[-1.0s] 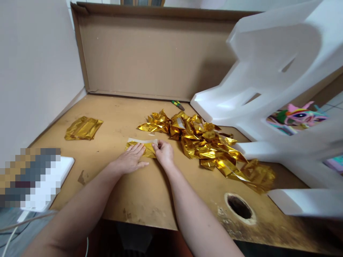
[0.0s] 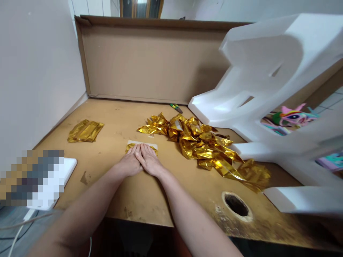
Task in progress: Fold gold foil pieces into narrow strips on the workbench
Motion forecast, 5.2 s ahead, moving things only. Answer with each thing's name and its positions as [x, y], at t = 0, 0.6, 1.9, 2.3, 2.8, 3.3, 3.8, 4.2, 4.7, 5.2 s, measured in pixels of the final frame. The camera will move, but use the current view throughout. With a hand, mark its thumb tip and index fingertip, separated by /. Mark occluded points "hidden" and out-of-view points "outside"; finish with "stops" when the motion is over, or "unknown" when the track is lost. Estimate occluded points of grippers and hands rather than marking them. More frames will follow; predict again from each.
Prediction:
left hand: [146, 164]/[146, 148] [143, 161]/[135, 146] [139, 160]/[137, 147] [143, 156]/[142, 146] [144, 158]/[140, 147] [143, 158]/[141, 148] [141, 156]/[135, 144] [148, 164]/[145, 151] [146, 168]/[137, 149] [145, 170]/[136, 149]
right hand: [134, 151]/[138, 144] [140, 155]/[142, 146] [137, 157]/[142, 148] [139, 159]/[143, 148] [142, 159]/[150, 147] [136, 159]/[142, 148] [139, 160]/[146, 148] [142, 162]/[146, 148] [142, 157]/[150, 147] [139, 160]/[145, 149]

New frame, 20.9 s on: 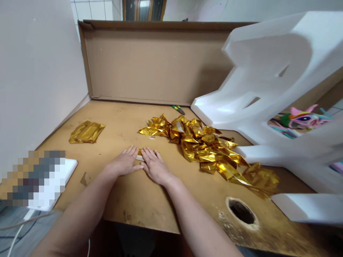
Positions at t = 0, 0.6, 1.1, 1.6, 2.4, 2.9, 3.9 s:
left hand: [143, 165]/[138, 150] [141, 163]/[138, 149] [140, 155]/[137, 150] [135, 154]/[136, 150] [137, 158]/[144, 160] [145, 161]/[148, 154] [143, 163]/[140, 150]
right hand: [141, 162]/[141, 150] [152, 162]/[152, 153] [146, 167]/[149, 165] [134, 180]/[132, 168] [149, 161]/[143, 153] [149, 158]/[150, 155] [141, 159]/[147, 149]

